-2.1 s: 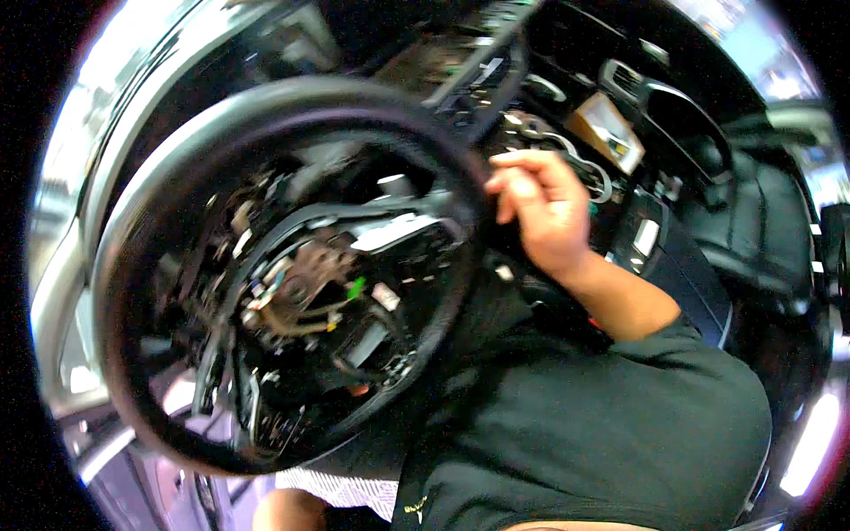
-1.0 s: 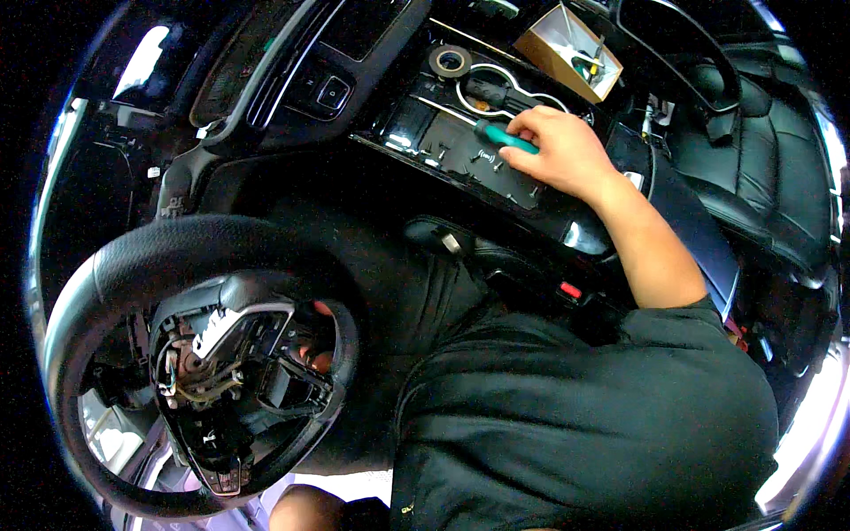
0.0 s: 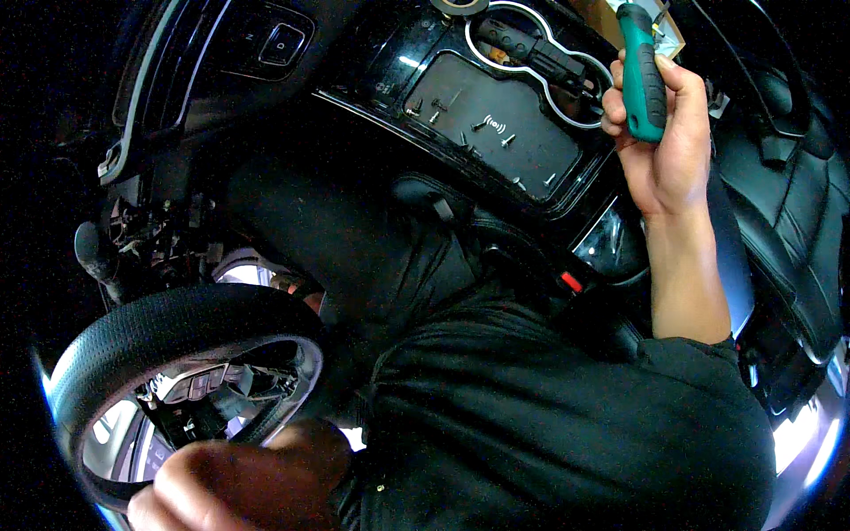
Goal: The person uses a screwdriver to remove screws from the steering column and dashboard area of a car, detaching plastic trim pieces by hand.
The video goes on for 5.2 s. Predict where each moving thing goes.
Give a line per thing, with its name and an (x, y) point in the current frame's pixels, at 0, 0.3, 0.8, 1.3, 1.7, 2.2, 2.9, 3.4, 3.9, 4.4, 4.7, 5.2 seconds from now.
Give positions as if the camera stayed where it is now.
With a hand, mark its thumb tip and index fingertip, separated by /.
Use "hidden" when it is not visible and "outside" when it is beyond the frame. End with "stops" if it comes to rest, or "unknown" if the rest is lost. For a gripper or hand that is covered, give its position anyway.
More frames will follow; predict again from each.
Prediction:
green and black screwdriver: (634, 21) (640, 21) (635, 24) (631, 26) (634, 26) (634, 23) (630, 33) (512, 112) (509, 104) (518, 87) (546, 92) hidden
small dark screw: hidden hidden hidden hidden hidden hidden hidden (352, 60) (291, 65) (175, 96) (79, 157) hidden
right hand: (665, 60)/(613, 54) (674, 60)/(619, 50) (672, 64)/(617, 53) (668, 61)/(611, 53) (668, 62)/(612, 53) (667, 59)/(617, 54) (656, 60)/(620, 60) (581, 127)/(554, 100) (574, 128)/(554, 103) (595, 121)/(579, 71) (660, 187)/(616, 84) (355, 463)/outside

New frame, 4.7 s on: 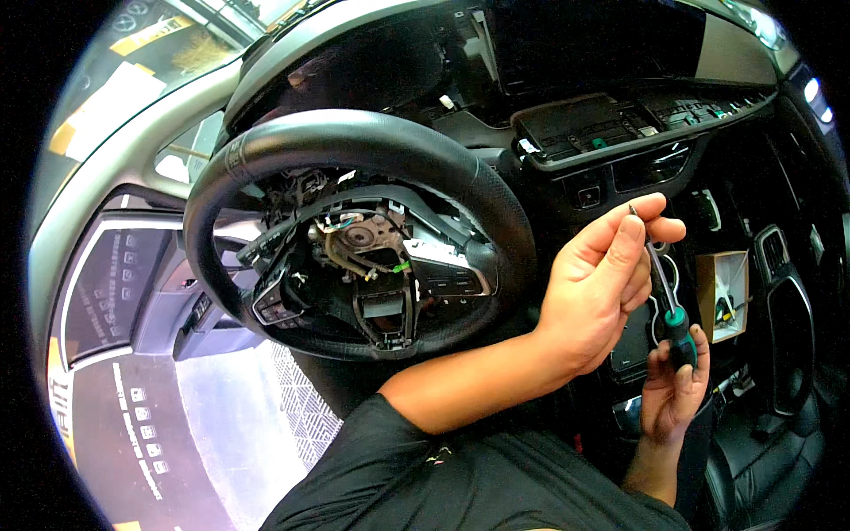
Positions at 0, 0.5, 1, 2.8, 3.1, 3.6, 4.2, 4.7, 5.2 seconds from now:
green and black screwdriver: (675, 311) (659, 224) (535, 84) (449, 36) hidden hidden hidden (478, 18) (487, 18)
small dark screw: (632, 208) (557, 50) (444, 21) hidden hidden hidden hidden hidden hidden
left hand: (628, 219)/(657, 198) (413, 293)/(412, 356) (175, 269)/(190, 284) (266, 231)/(274, 247) (257, 223)/(269, 234) (253, 260)/(265, 266) (231, 204)/(244, 207) (254, 200)/(266, 202) (255, 194)/(267, 194)
right hand: (687, 369)/(692, 327) (684, 310)/(686, 243) (567, 126)/(584, 104) (458, 47)/(488, 38) (456, 39)/(452, 10) (461, 29)/(462, 8) (472, 27)/(478, 9) (493, 24)/(485, 3) (493, 31)/(506, 11)

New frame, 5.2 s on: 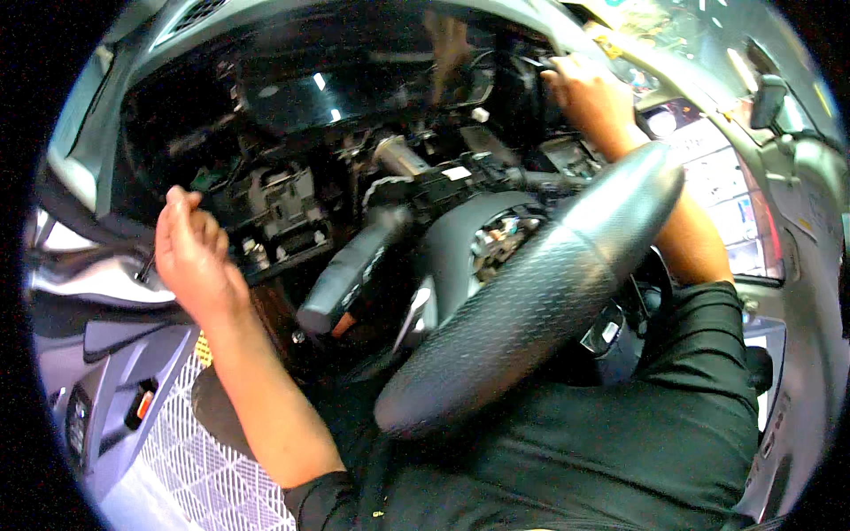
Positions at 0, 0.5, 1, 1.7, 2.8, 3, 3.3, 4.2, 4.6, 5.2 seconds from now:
left hand: (174, 192)/(194, 195) (223, 174)/(240, 179) (215, 175)/(225, 176) (204, 187)/(218, 164) (218, 167)/(233, 149) (213, 161)/(229, 145) (202, 161)/(217, 145) (201, 162)/(211, 148) (204, 157)/(216, 145) (206, 148)/(213, 134)
right hand: (549, 77)/(565, 69) (565, 80)/(572, 68) (553, 72)/(569, 66) (552, 73)/(556, 55) (563, 68)/(563, 58) (560, 74)/(563, 54) (557, 77)/(559, 70) (563, 75)/(558, 58) (562, 78)/(555, 55) (554, 66)/(550, 56)

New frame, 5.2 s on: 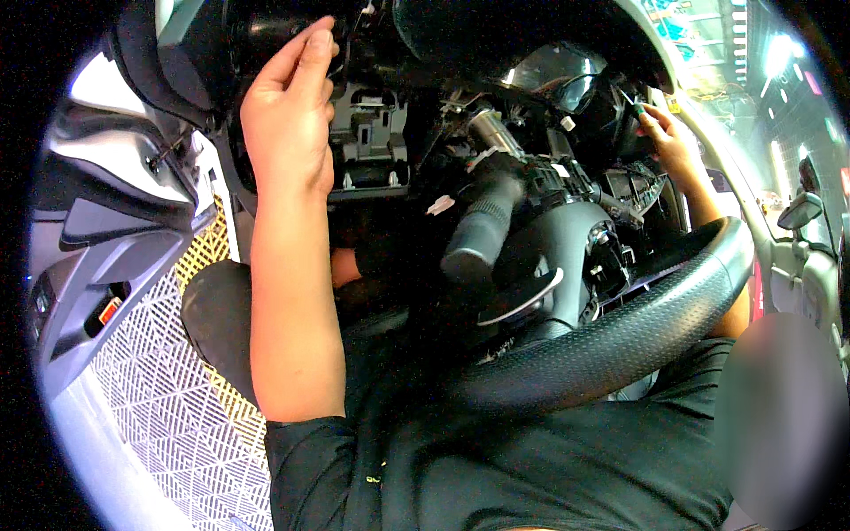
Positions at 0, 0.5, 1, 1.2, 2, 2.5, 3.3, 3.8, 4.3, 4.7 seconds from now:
green and black screwdriver: (637, 110) (805, 237) (546, 24) (540, 18) (444, 6) outside outside outside outside outside
small dark screw: hidden outside (369, 3) outside outside hidden hidden hidden hidden hidden
left hand: (326, 35)/(331, 27) (350, 18)/(367, 0) outside outside outside outside outside/(522, 6) outside outside outside
right hand: (644, 115)/(640, 103) (805, 264)/(806, 220) (598, 61)/outside (587, 47)/outside (554, 125)/(481, 63) (538, 88)/(464, 26) (558, 66)/outside (562, 47)/outside (557, 60)/outside (535, 39)/outside

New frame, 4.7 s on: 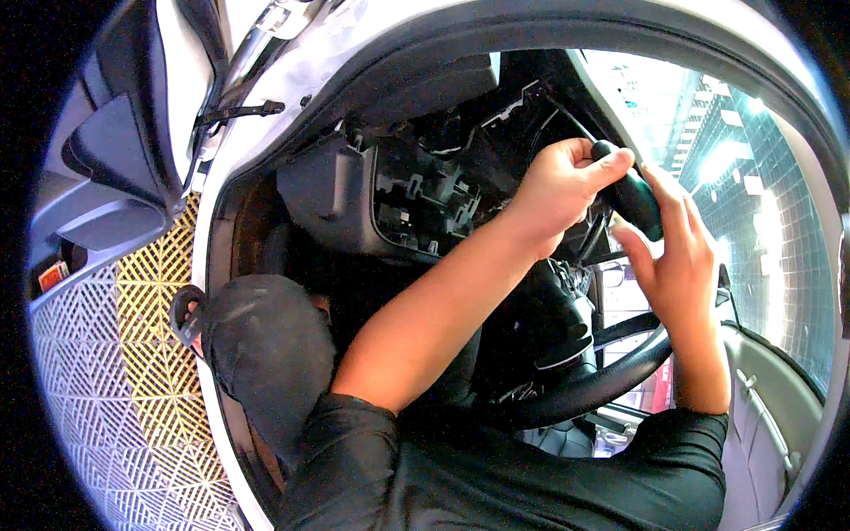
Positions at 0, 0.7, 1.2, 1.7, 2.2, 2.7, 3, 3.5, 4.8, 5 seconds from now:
green and black screwdriver: (603, 151) (598, 154) (595, 153) (598, 157) (616, 180) (614, 195) (600, 207) (602, 199) (548, 194) (544, 191)
small dark screw: hidden hidden hidden hidden hidden (512, 104) (505, 127) (511, 127) hidden hidden
left hand: (624, 148)/(623, 164) (623, 146)/(624, 162) (591, 138)/(590, 158) (479, 154)/(468, 123) (474, 121)/(478, 111) (493, 118)/(498, 108) (485, 111)/(493, 106) (495, 111)/(510, 119) (504, 142)/(536, 149) (505, 145)/(536, 150)
right hand: (625, 217)/(648, 172) (633, 210)/(638, 169) (613, 201)/(624, 163) (615, 188)/(601, 155) (635, 226)/(627, 175) (640, 247)/(626, 189) (625, 251)/(619, 191) (629, 241)/(614, 190) (581, 266)/(566, 235) (576, 258)/(559, 226)

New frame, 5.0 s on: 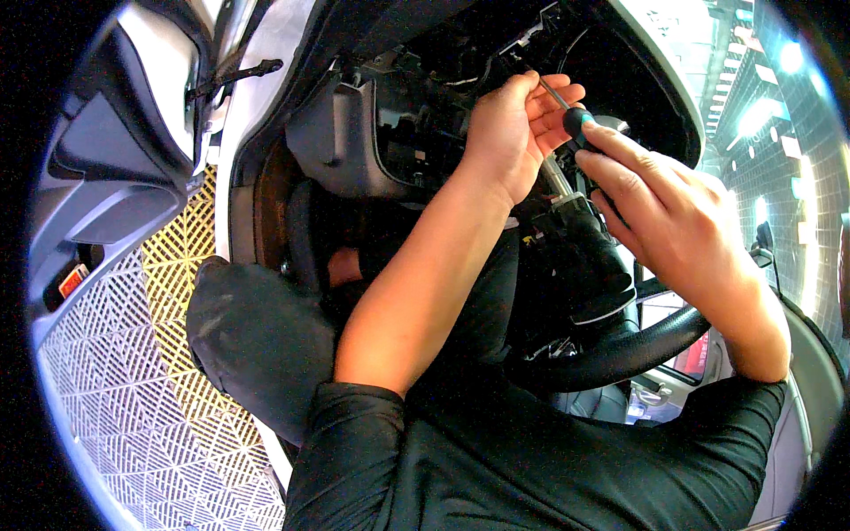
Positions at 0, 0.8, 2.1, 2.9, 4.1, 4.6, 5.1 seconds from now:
green and black screwdriver: (576, 121) (578, 110) (588, 120) (591, 115) (584, 122) (580, 123) (595, 128)
left hand: (529, 74)/(565, 79) (562, 98)/(582, 84) (580, 86)/(594, 107) (581, 101)/(599, 100) (600, 114)/(611, 119) (607, 94)/(605, 113) (602, 92)/(603, 100)
right hand: (616, 196)/(595, 157) (592, 203)/(619, 124) (590, 155)/(621, 128) (600, 166)/(619, 119) (607, 154)/(620, 172) (621, 193)/(629, 155) (630, 160)/(624, 141)

